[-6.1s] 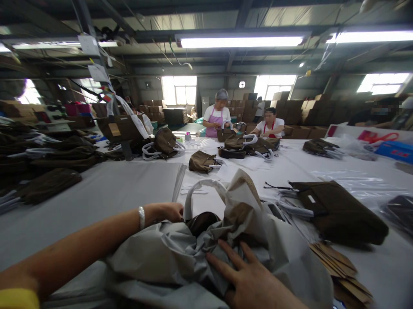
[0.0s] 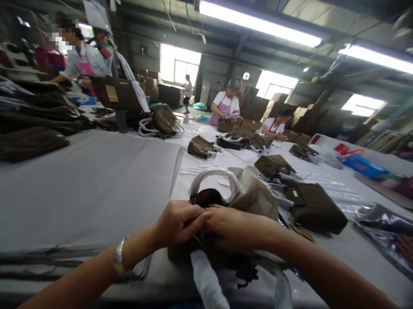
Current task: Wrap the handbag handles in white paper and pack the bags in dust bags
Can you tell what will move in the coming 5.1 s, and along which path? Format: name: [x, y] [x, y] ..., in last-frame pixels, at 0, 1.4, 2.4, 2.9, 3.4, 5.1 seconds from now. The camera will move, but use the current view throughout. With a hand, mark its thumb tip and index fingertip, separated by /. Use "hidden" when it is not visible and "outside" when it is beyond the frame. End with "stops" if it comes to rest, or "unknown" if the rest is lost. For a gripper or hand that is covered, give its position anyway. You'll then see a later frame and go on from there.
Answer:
large grey paper sheet: [245, 202] [249, 213] hidden hidden hidden hidden
olive handbag with white-wrapped handles: [216, 253] [223, 242] [213, 233] [224, 231] [234, 229] [240, 232]
left hand: [206, 217]/[204, 224] [249, 229]/[250, 186] [209, 234]/[221, 227] [228, 233]/[227, 234] unknown

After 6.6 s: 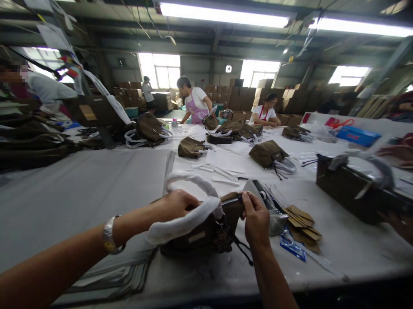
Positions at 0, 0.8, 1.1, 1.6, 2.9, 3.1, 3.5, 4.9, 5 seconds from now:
olive handbag with white-wrapped handles: [199, 232] [193, 224] [183, 215] [183, 230] [197, 217] [199, 215] [197, 217] [182, 238] [181, 242]
white serrated paper tie strip: hidden hidden hidden hidden [228, 196] [227, 197] [228, 195] [193, 203] [191, 200]
left hand: [200, 212]/[195, 220] [144, 203]/[130, 217] [143, 198]/[140, 180] [177, 207]/[181, 208] unknown
right hand: [245, 194]/[240, 195] [242, 196]/[239, 201] [226, 199]/[238, 184] [208, 201]/[204, 193] [228, 198]/[230, 197] [228, 199]/[231, 199] [228, 198]/[231, 201] [197, 200]/[193, 208] [196, 196]/[193, 212]

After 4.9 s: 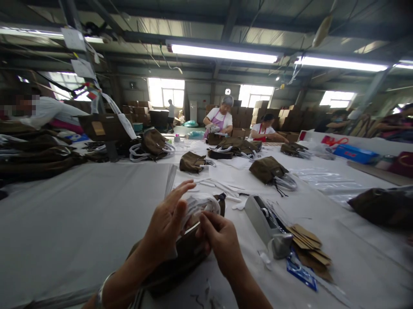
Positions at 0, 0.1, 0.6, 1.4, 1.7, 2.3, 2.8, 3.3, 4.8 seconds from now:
olive handbag with white-wrapped handles: [184, 253] [183, 257] [178, 263] [179, 255] [178, 255] [173, 255] [195, 255] [209, 228] [192, 228]
white serrated paper tie strip: [197, 215] [196, 211] [208, 222] [191, 196] [194, 195] [182, 199] [201, 236] [196, 201] [188, 212]
right hand: [200, 213]/[195, 222] [199, 209]/[195, 226] [210, 217]/[206, 209] [193, 195]/[193, 203] [191, 198]/[192, 199] [201, 222]/[193, 219] [232, 253]/[225, 241] [263, 278]/[253, 274] [219, 226]/[217, 222]

